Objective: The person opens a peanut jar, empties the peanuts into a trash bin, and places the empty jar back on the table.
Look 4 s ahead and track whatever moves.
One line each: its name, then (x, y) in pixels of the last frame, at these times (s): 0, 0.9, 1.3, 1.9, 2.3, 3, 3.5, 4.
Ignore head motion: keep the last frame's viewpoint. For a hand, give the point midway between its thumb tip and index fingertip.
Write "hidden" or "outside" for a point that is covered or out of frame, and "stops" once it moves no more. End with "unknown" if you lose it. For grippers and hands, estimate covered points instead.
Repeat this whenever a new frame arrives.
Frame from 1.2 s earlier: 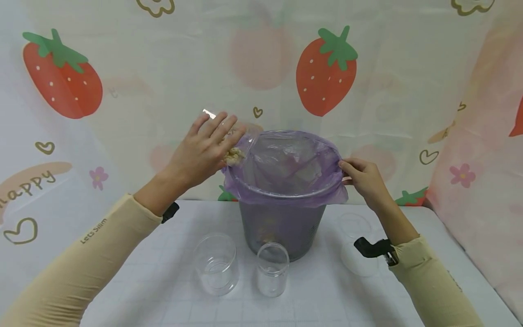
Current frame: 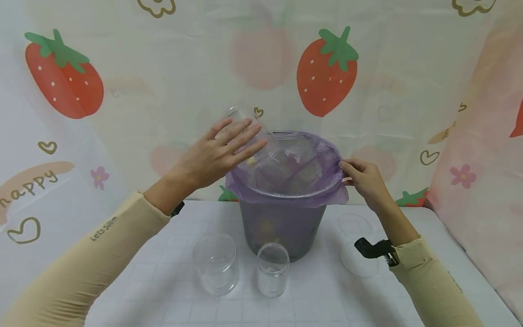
clear plastic jar: (244, 141) (246, 138) (245, 136) (243, 141) (241, 141) (242, 140) (245, 150) (249, 167)
left hand: (246, 146) (247, 143) (245, 141) (244, 148) (243, 148) (237, 146) (231, 157) (235, 170)

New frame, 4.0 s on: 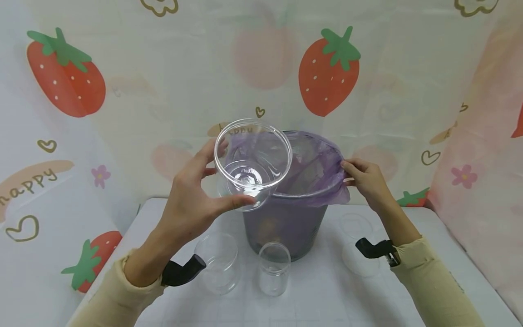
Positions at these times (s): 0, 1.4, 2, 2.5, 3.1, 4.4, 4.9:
clear plastic jar: (252, 164) (316, 250) (325, 265) (334, 273) (333, 272) (332, 266) (332, 266)
left hand: (238, 168) (301, 246) (313, 262) (319, 266) (318, 265) (317, 260) (315, 260)

